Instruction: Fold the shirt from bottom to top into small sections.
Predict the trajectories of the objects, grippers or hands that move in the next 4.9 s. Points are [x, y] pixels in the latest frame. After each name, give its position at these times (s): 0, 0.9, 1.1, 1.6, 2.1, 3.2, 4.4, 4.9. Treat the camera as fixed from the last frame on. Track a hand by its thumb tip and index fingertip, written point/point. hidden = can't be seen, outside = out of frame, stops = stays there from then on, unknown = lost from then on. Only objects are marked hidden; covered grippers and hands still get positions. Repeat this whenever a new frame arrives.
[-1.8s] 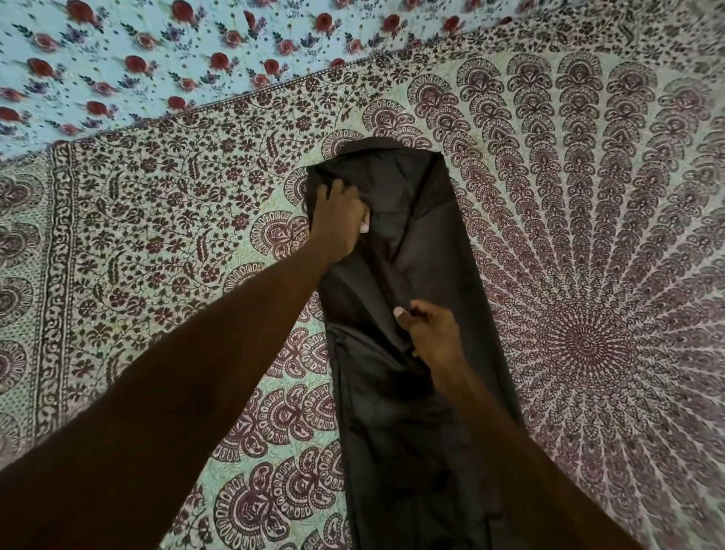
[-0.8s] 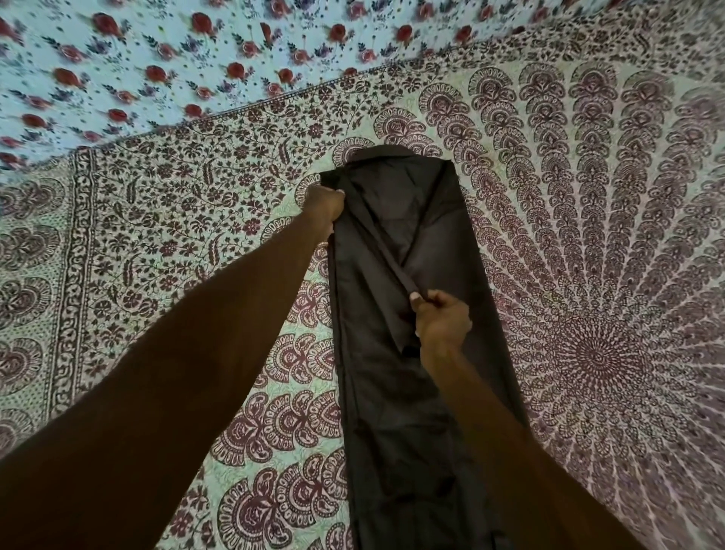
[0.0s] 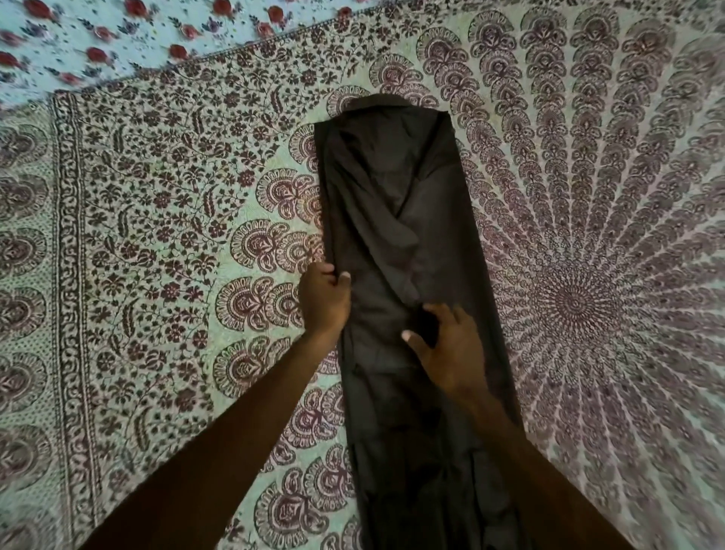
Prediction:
dark brown collared shirt: [415, 318] [421, 347] [423, 350] [421, 357] [427, 364] [412, 277] [406, 255] [402, 251]
left hand: [346, 275]/[335, 273] [376, 430]/[357, 435] [389, 474]/[367, 470] [387, 496]/[362, 449] outside [349, 317]/[352, 321] [350, 306]/[361, 270] unknown
right hand: [404, 333]/[425, 311] [423, 498]/[451, 481] [427, 515]/[445, 498] [439, 526]/[456, 520] outside/[525, 546] [495, 313]/[489, 311] [467, 277]/[456, 248] [504, 329]/[468, 309]

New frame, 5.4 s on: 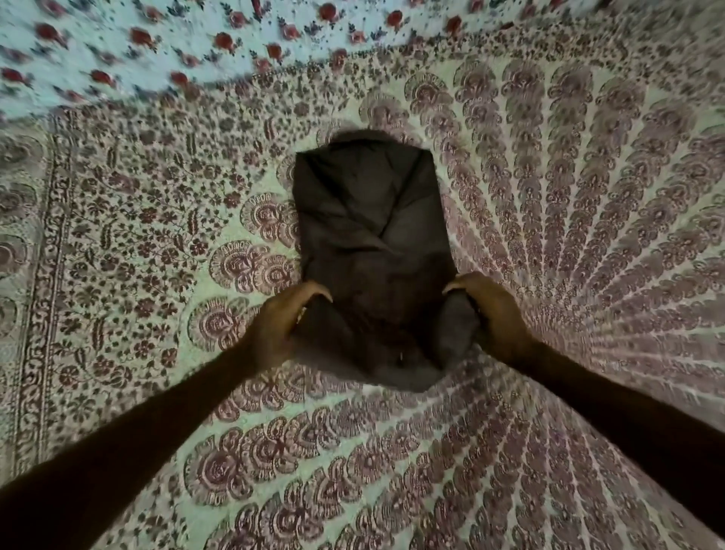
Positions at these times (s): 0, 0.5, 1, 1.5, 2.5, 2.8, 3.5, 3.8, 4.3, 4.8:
dark brown collared shirt: [379, 266] [368, 189] [368, 195] [373, 216] [471, 508] [456, 519] [403, 523] outside outside outside
left hand: [329, 313]/[336, 305] [307, 194]/[302, 208] [310, 203]/[276, 209] [320, 225]/[311, 219] [337, 476]/[361, 479] [357, 486]/[362, 481] [327, 518]/[310, 504] outside/[244, 530] [264, 510]/[262, 508] [273, 502]/[265, 486]
right hand: [445, 307]/[436, 295] [426, 182]/[433, 176] [423, 198]/[443, 191] [422, 224]/[423, 226] outside/[403, 478] outside/[388, 492] [478, 527]/[482, 509] outside/[481, 535] [433, 522]/[430, 512] [447, 489]/[444, 504]

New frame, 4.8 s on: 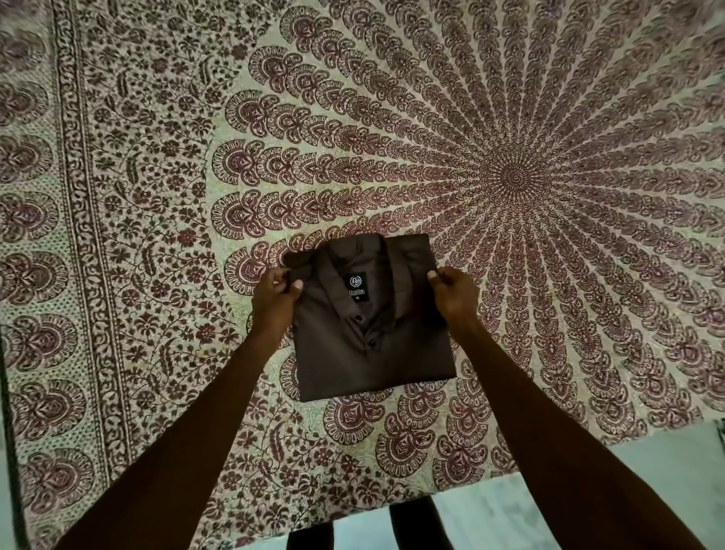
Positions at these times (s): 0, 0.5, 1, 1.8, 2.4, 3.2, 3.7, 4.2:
dark brown collared shirt: [369, 319] [369, 308] [367, 305] [365, 303] [365, 305] [336, 340] [151, 473] [106, 492]
left hand: [300, 284]/[292, 276] [292, 264]/[286, 262] [290, 258]/[282, 255] [344, 298]/[339, 274] [340, 287]/[299, 267] [284, 346]/[263, 334] [57, 479]/[79, 464] [19, 508]/[37, 490]
right hand: [432, 274]/[430, 284] [430, 255]/[428, 269] [430, 252]/[438, 254] [408, 293]/[431, 274] [400, 302]/[441, 278] [389, 319]/[395, 305] [205, 449]/[229, 420] [156, 472]/[178, 446]

